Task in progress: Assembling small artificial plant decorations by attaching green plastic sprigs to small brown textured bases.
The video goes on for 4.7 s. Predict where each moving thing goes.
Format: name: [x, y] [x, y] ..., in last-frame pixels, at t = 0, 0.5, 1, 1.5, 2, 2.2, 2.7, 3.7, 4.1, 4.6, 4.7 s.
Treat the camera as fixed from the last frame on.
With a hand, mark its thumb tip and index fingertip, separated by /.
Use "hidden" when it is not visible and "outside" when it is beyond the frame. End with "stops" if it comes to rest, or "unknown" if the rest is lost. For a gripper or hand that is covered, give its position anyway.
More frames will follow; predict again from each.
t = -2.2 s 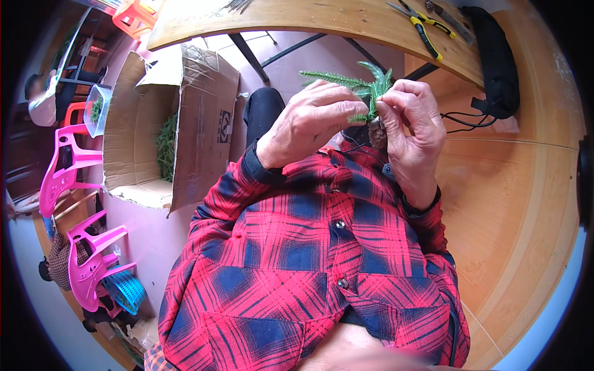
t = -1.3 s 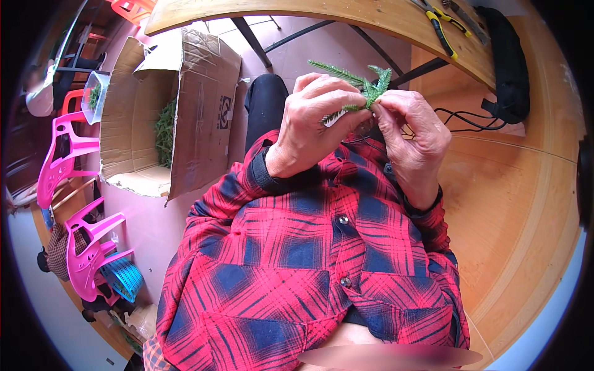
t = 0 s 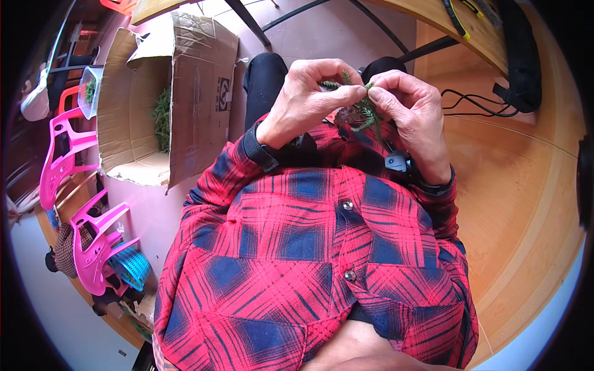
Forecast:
green plastic sprig with brown pine cone: [362, 107] [359, 116] [362, 116] [365, 115] [367, 117] [365, 116] [366, 117] [365, 122] [366, 135] [360, 121] [359, 129]
left hand: [363, 93]/[358, 90] [360, 102]/[359, 102] [356, 94]/[357, 97] [360, 98]/[362, 99] [356, 104]/[359, 102] [356, 102]/[360, 96] [356, 104]/[359, 99] [354, 111]/[363, 102] [352, 112]/[366, 101] [351, 110]/[356, 101] [351, 117]/[359, 111]
right hand: [372, 90]/[373, 93] [371, 95]/[370, 100] [374, 94]/[371, 97] [375, 90]/[372, 92] [375, 91]/[372, 94] [373, 91]/[370, 92] [371, 91]/[369, 93] [367, 94]/[362, 99] [362, 101]/[358, 106] [367, 103]/[371, 102] [364, 107]/[368, 107]

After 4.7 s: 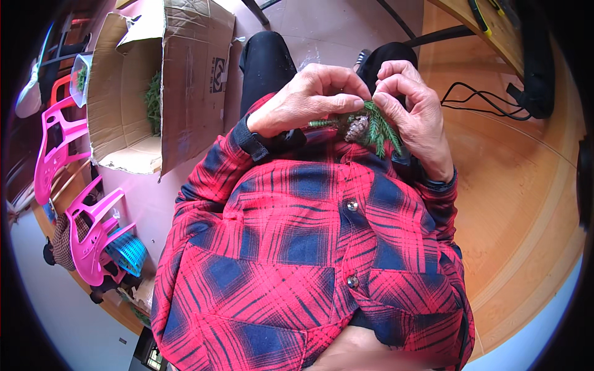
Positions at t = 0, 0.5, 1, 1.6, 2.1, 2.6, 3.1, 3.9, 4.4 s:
green plastic sprig with brown pine cone: [368, 120] [368, 126] [366, 132] [367, 123] [366, 136] [368, 136] [369, 147] [366, 132] [363, 135]
left hand: [360, 106]/[368, 99] [359, 113]/[366, 110] [355, 119]/[356, 113] [358, 116]/[360, 109] [361, 124]/[363, 117] [362, 126]/[362, 117] [358, 133]/[355, 128] [351, 124]/[362, 118] [360, 124]/[361, 119]
right hand: [375, 95]/[378, 96] [373, 97]/[375, 95] [361, 105]/[370, 100] [379, 96]/[378, 95] [367, 108]/[368, 108] [371, 116]/[371, 111] [371, 128]/[368, 121] [376, 113]/[377, 110] [370, 114]/[373, 109]

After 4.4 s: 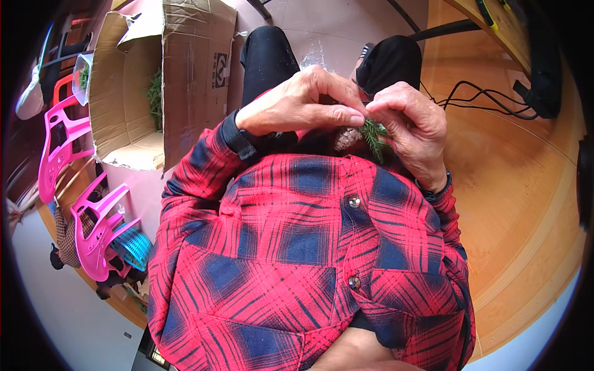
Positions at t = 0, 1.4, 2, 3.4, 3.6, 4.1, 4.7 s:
green plastic sprig with brown pine cone: [364, 133] [367, 113] [350, 101] [345, 131] [351, 125] [345, 114] [339, 106]
yellow and black needle-nose pliers: [494, 7] [494, 7] [494, 7] [380, 97] [394, 90] [396, 82] [394, 120]
left hand: [360, 122]/[362, 117] [362, 101]/[362, 101] [351, 79]/[351, 84] [353, 114]/[354, 112] [357, 116]/[359, 111] [351, 98]/[354, 99] [341, 87]/[346, 88]
right hand: [371, 111]/[373, 107] [382, 99]/[387, 94] [459, 22]/outside [357, 107]/[363, 91] [364, 98]/[371, 87] [380, 93]/[375, 68] [393, 124]/[382, 87]

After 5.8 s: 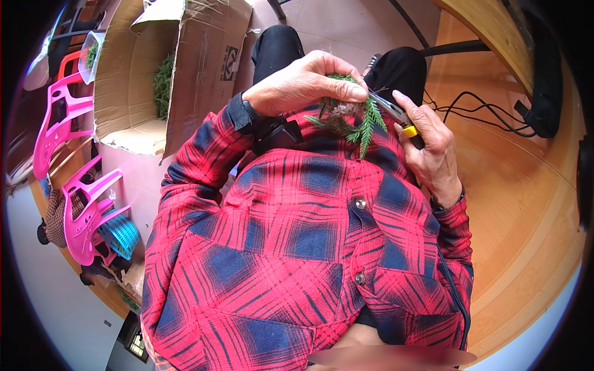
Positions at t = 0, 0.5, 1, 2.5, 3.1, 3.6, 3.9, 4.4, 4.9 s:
green plastic sprig with brown pine cone: [355, 111] [355, 119] [358, 110] [354, 117] [360, 92] [361, 107] [365, 100] [364, 99] [369, 104]
yellow and black needle-nose pliers: [407, 126] [404, 128] [402, 128] [404, 122] [399, 112] [410, 115] [402, 119] [409, 117] [412, 120]
left hand: [360, 93]/[365, 97] [361, 96]/[367, 106] [362, 101]/[362, 96] [356, 92]/[364, 96] [366, 81]/[363, 83] [361, 85]/[370, 82] [368, 84]/[370, 85] stops
right hand: [401, 128]/[396, 92] [391, 130]/[387, 96] [388, 131]/[387, 101] [387, 119]/[389, 85] [386, 121]/[387, 91] [395, 112]/[399, 78] [388, 118]/[393, 86] [396, 117]/[402, 86] [397, 118]/[404, 85]

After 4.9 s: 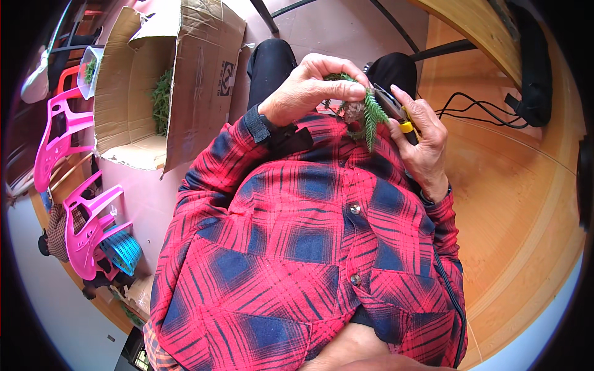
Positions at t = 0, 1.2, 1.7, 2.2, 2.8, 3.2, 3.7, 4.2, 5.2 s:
green plastic sprig with brown pine cone: [362, 109] [333, 52] [362, 108] [356, 117] [357, 103] [361, 114] [363, 115] [374, 107] [363, 95]
yellow and black needle-nose pliers: [405, 122] [390, 116] [406, 119] [406, 118] [393, 116] [405, 123] [402, 125] [407, 123] [407, 128]
left hand: [357, 89]/[363, 88] [363, 81]/[365, 75] [361, 90]/[367, 87] [360, 96]/[371, 99] [361, 89]/[360, 86] [359, 93]/[365, 93] [362, 97]/[367, 96] [370, 106]/[375, 92] [367, 105]/[367, 86]
right hand: [390, 121]/[395, 89] [375, 131]/[370, 110] [396, 122]/[401, 85] [393, 115]/[395, 80] [380, 122]/[379, 96] [394, 125]/[395, 90] [389, 129]/[390, 95] [395, 127]/[397, 95] [393, 139]/[388, 114]

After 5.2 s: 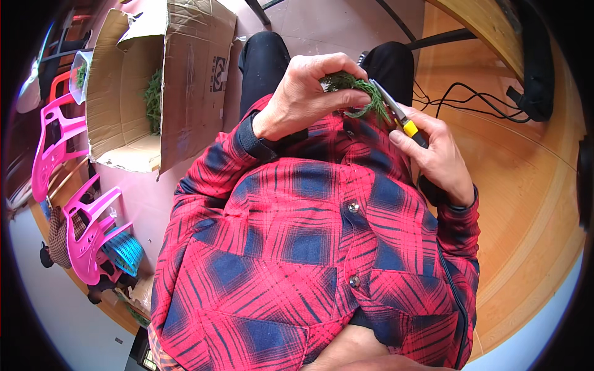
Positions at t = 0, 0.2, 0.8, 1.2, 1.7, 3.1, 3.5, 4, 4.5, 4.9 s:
green plastic sprig with brown pine cone: [360, 90] [359, 90] [365, 94] [363, 97] [361, 94] [368, 104] [366, 102] [359, 62] [359, 45] [352, 58]
yellow and black needle-nose pliers: [407, 123] [411, 126] [435, 131] [420, 128] [417, 129] [419, 140] [417, 140] [434, 91] outside outside
left hand: [365, 101]/[364, 81] [360, 102]/[364, 84] [364, 114]/[376, 89] [365, 122]/[373, 90] [364, 119]/[368, 93] [368, 128]/[375, 102] [365, 129]/[372, 104] [360, 80]/[361, 53] [354, 68]/[345, 37] [351, 79]/[340, 59]
right hand: [392, 135]/[387, 108] [402, 135]/[401, 102] [426, 138]/[423, 97] [413, 136]/[412, 91] [410, 136]/[406, 95] [416, 146]/[417, 101] [415, 145]/[415, 102] [432, 108]/[439, 60] outside outside

